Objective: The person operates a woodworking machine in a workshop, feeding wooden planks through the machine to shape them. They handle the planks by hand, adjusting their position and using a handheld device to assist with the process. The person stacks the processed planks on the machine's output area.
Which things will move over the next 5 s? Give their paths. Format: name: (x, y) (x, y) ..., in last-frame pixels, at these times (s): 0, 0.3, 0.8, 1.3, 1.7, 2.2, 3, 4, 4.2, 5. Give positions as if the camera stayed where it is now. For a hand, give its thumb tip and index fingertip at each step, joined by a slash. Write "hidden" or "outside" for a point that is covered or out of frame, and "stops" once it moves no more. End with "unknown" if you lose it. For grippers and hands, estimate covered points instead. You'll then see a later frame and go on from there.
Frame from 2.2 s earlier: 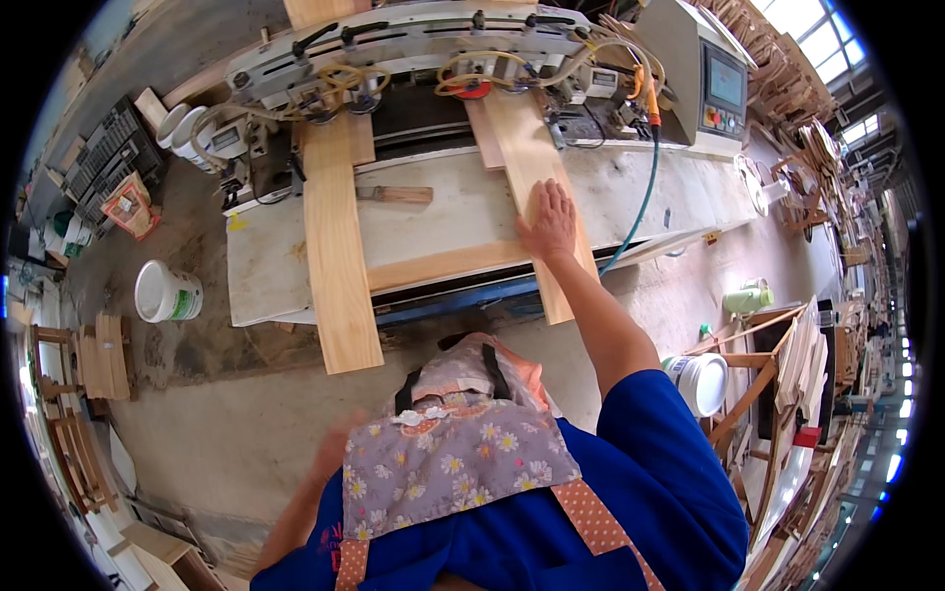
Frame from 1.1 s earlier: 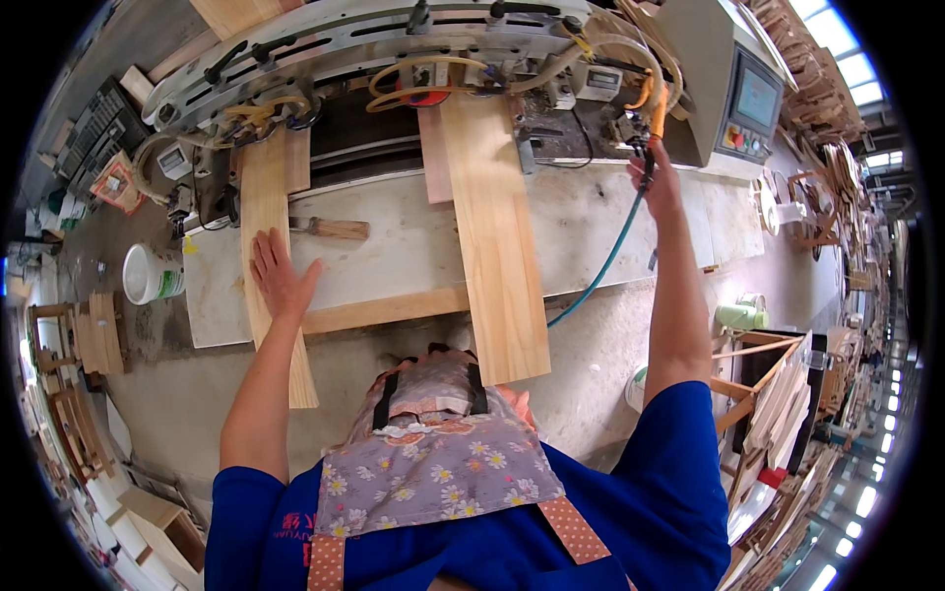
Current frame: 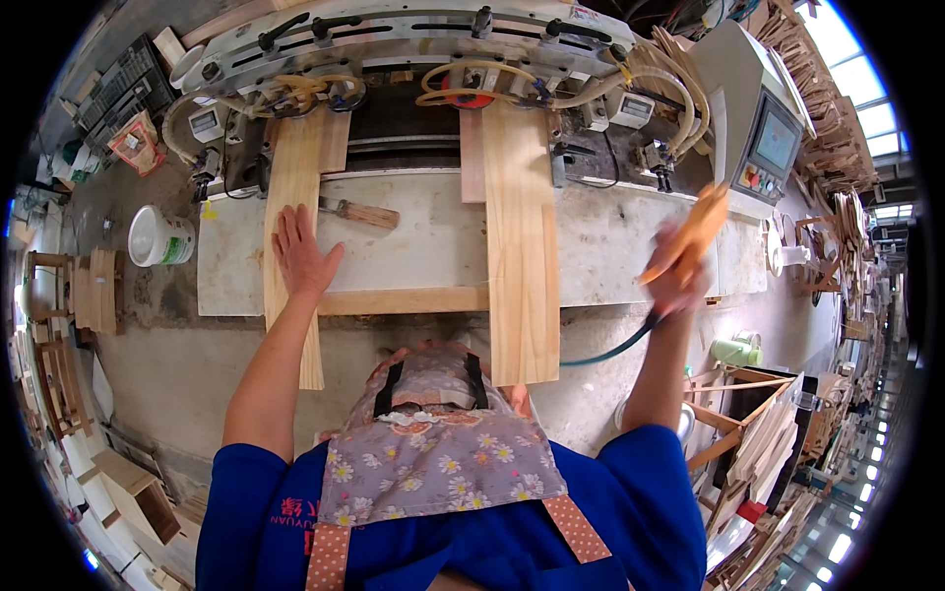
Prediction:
orange air blow gun: (697, 233) (625, 327) (575, 367) (582, 381) (655, 338) (686, 345) (651, 365) (719, 115) (670, 121) (649, 109)
right hand: (712, 267)/(674, 212) (614, 331)/(605, 339) (573, 374)/(571, 391) (580, 387)/(580, 406) (642, 348)/(636, 369) (671, 350)/(659, 363) (639, 382)/(641, 396) (708, 108)/(715, 125) (698, 120)/(695, 131) outside

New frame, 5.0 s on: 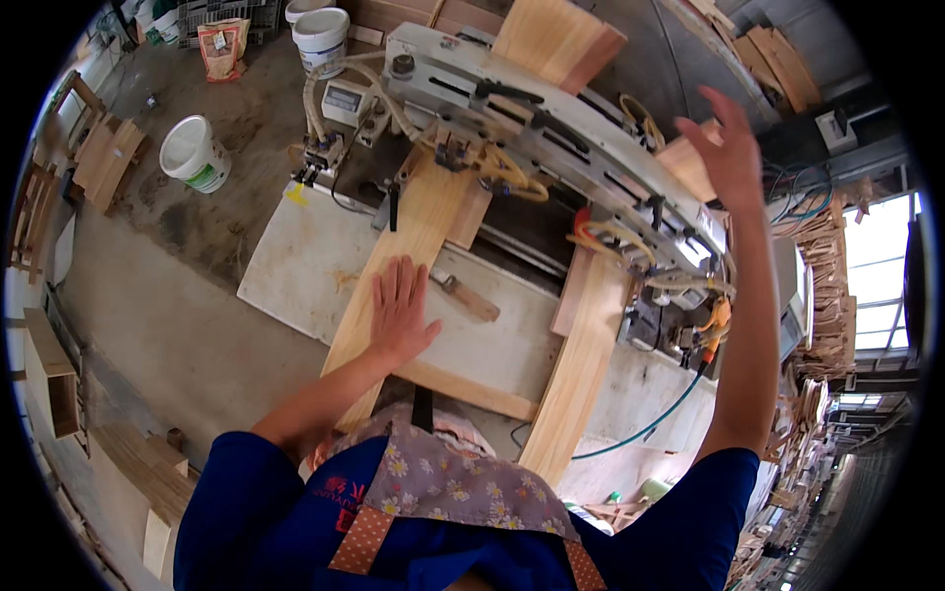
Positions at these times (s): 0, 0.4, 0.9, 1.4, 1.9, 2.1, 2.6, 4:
long pale wooden plank: (391, 281) (389, 289) (389, 289) (389, 289) (389, 289) (389, 289) (389, 289) (357, 338)
short wide notched board: (546, 38) (546, 38) (543, 32) outside (475, 65) (344, 99) (350, 189) (621, 438)
long reddish wood strip: (595, 59) (595, 59) (575, 61) (635, 17) (615, 140) (607, 74) (554, 98) (587, 127)
left hand: (437, 321)/(418, 266) (288, 196)/(281, 188) (279, 147)/(284, 152) (298, 126)/(275, 131) (413, 102)/(418, 84) (317, 139)/(326, 132) (328, 244)/(341, 227) (350, 408)/(331, 352)
right hand: (683, 120)/(702, 89) (590, 42)/(601, 14) (584, 46)/(595, 41) outside (749, 61)/(732, 66) (719, 118)/(709, 120) (635, 148)/(659, 151) (593, 440)/(593, 412)

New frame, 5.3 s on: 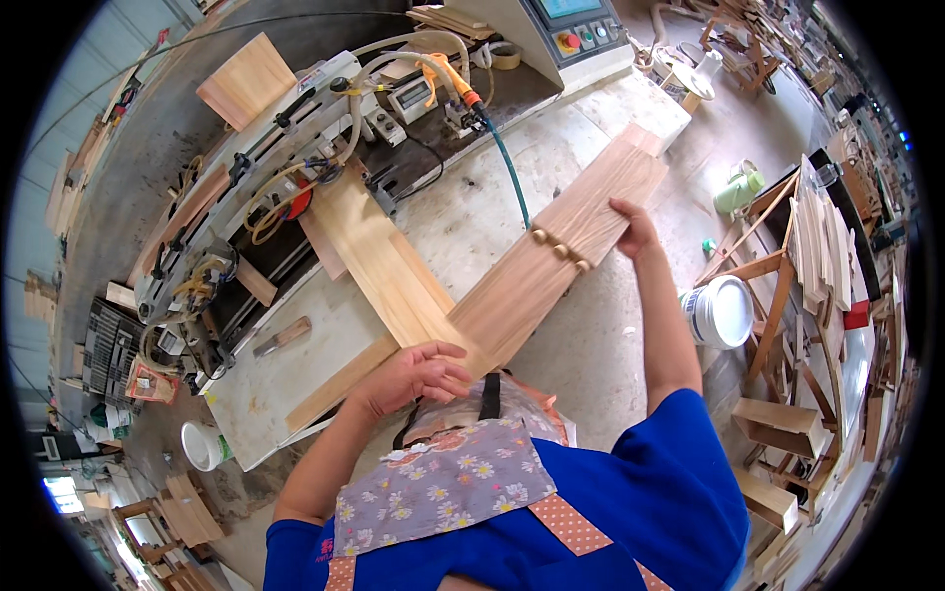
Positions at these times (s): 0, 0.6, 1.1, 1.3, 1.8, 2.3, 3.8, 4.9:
long pale wooden plank: (539, 270) (598, 197) (566, 180) (549, 177) stops
long pale wooden plank: (388, 266) (388, 266) (388, 266) (388, 266) (388, 266) (386, 263) (201, 229) (201, 229)
short wide notched board: (602, 204) (634, 143) (618, 134) (602, 136) stops
short wide notched board: (251, 80) (251, 80) (251, 80) (251, 80) (251, 80) (251, 80) (257, 94) (364, 201)
long reddish wood strip: (219, 103) (219, 103) (219, 103) (219, 103) (219, 103) (219, 103) (185, 72) (279, 104)
left hand: (442, 369)/(458, 358) (383, 409)/(400, 395) (381, 408)/(398, 396) (379, 407)/(396, 397) (310, 332)/(319, 325) (205, 119)/(180, 97) (154, 112)/(142, 91) (261, 160)/(279, 151)
right hand: (609, 198)/(600, 194) (643, 151)/(641, 154) (625, 153)/(625, 154) (629, 161)/(631, 157) (416, 269)/(429, 231) (402, 286)/(416, 246) (314, 55)/(297, 65) (398, 239)/(404, 201)

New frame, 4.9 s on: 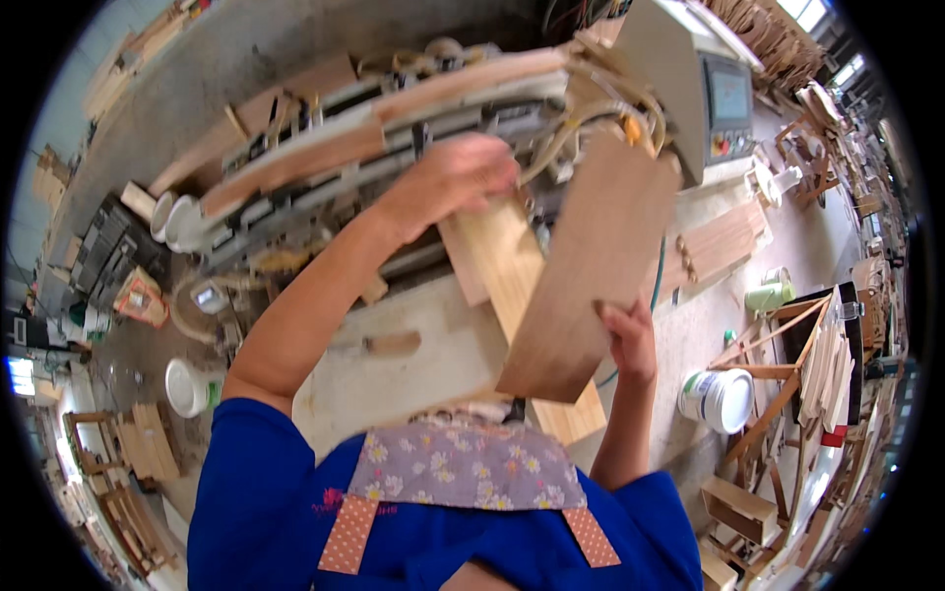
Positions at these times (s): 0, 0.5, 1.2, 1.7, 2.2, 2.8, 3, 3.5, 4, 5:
orange air blow gun: (635, 133) (635, 133) (635, 133) (635, 133) (635, 133) (635, 133) (635, 133) (635, 133) (641, 135) (536, 249)
long pale wooden plank: (512, 281) (534, 307) (566, 317) (352, 408) (369, 393) (361, 406) stops
short wide notched board: (591, 266) (374, 323) (303, 384) (267, 485) (306, 454) (289, 428) stops
short tan wood strip: (374, 290) (374, 290) (374, 290) (374, 290) (374, 290) (370, 274) (387, 302) (399, 287) (408, 293) (408, 294)
long pinkish wood strip: (464, 263) (464, 263) (464, 263) (464, 263) (464, 263) (464, 263) (433, 235) (446, 299) stops
left hand: (501, 167)/(495, 154) (345, 329)/(341, 303) (233, 389)/(240, 367) (215, 492)/(217, 465) (272, 475)/(273, 464) (298, 446)/(315, 454) (323, 392)/(312, 383) (450, 341)/(427, 291) (457, 325)/(443, 279) (458, 326)/(446, 279)
right hand: (601, 311)/(604, 270) (550, 289)/(566, 288) (648, 395)/(654, 392) (402, 408)/(399, 395) (373, 423)/(356, 410) (400, 307)/(401, 272) (456, 292)/(466, 254) (547, 286)/(567, 256) (660, 145)/(658, 158) (533, 272)/(545, 279)

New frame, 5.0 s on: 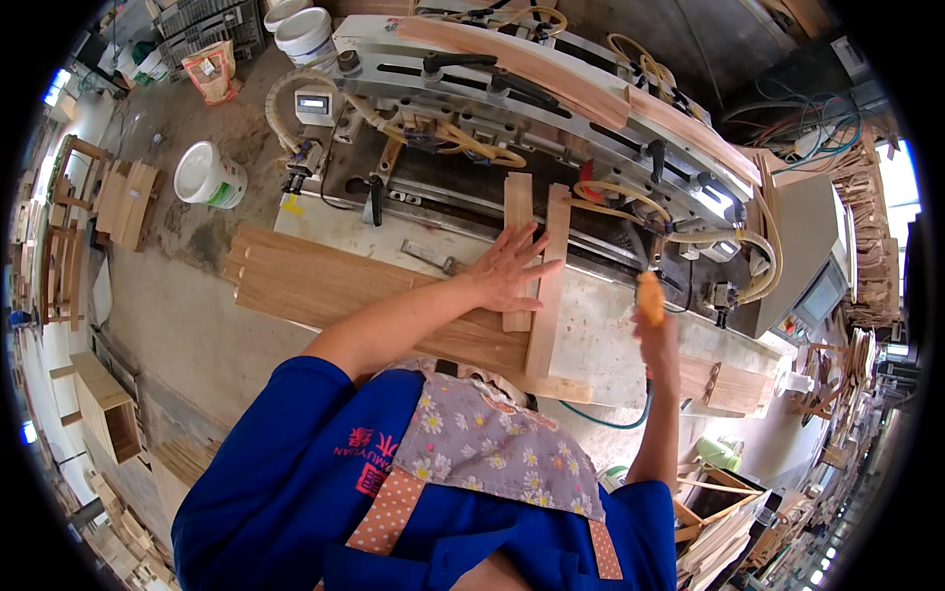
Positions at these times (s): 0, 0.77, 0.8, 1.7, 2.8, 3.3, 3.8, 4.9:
orange air blow gun: (651, 300) (605, 359) (609, 350) outside (686, 49) (785, 248) (752, 292) (752, 292)
short wide notched board: (317, 282) (317, 282) (317, 282) (317, 282) (317, 282) (317, 282) (317, 282) (265, 242)
left hand: (536, 306)/(560, 262) (537, 303)/(557, 271) (536, 300)/(555, 269) (468, 205)/(451, 172) (458, 204)/(441, 172) (448, 205)/(435, 172) (464, 197)/(454, 164) (181, 227)/(210, 186)
right hand: (630, 313)/(630, 323) (605, 381)/(604, 375) (609, 371)/(606, 370) (514, 4)/(565, 26) (681, 56)/(705, 90) (778, 236)/(780, 259) (726, 260)/(724, 251) (302, 319)/(282, 234)

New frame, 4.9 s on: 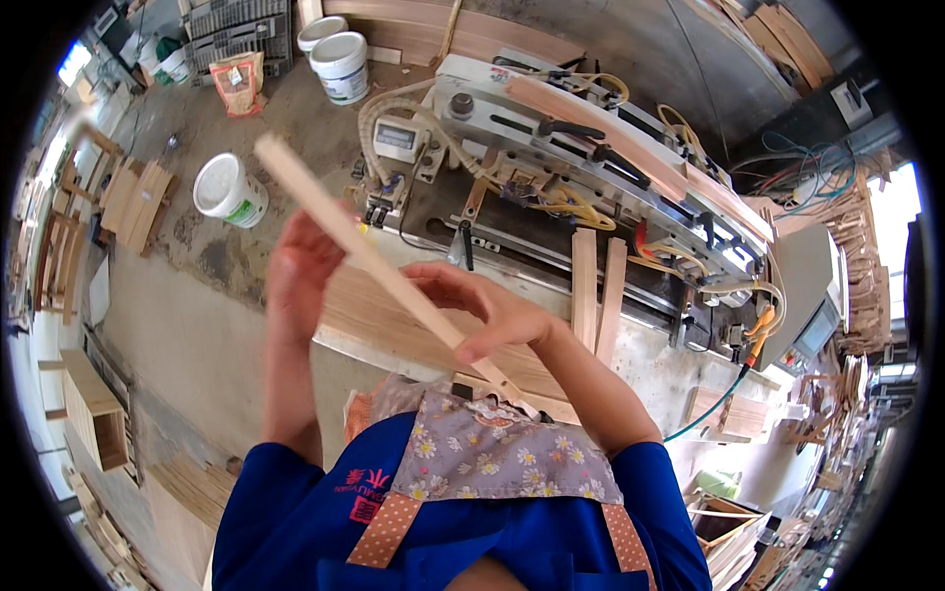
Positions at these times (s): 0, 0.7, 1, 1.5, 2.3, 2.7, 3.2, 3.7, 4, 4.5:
short wide notched board: (391, 278) (650, 39) (629, 52) (596, 69) stops
long reddish wood strip: (602, 130) (602, 130) (602, 130) (602, 130) (602, 130) (602, 130) (590, 138) (670, 131) (725, 94) (692, 64)
left hand: (295, 245)/(317, 203) outside (626, 47)/(620, 34) (582, 80)/(579, 69) (598, 64)/(593, 53) (594, 70)/(589, 59) (593, 74)/(588, 63) stops
right hand: (461, 363)/(409, 271) (706, 18)/(705, 3) (648, 54)/(646, 55) (616, 75)/(615, 77) (614, 77)/(614, 77) (614, 77)/(614, 77) (659, 189)/(663, 156) (752, 182)/(755, 165) (791, 93)/(795, 81) (721, 57)/(720, 55)

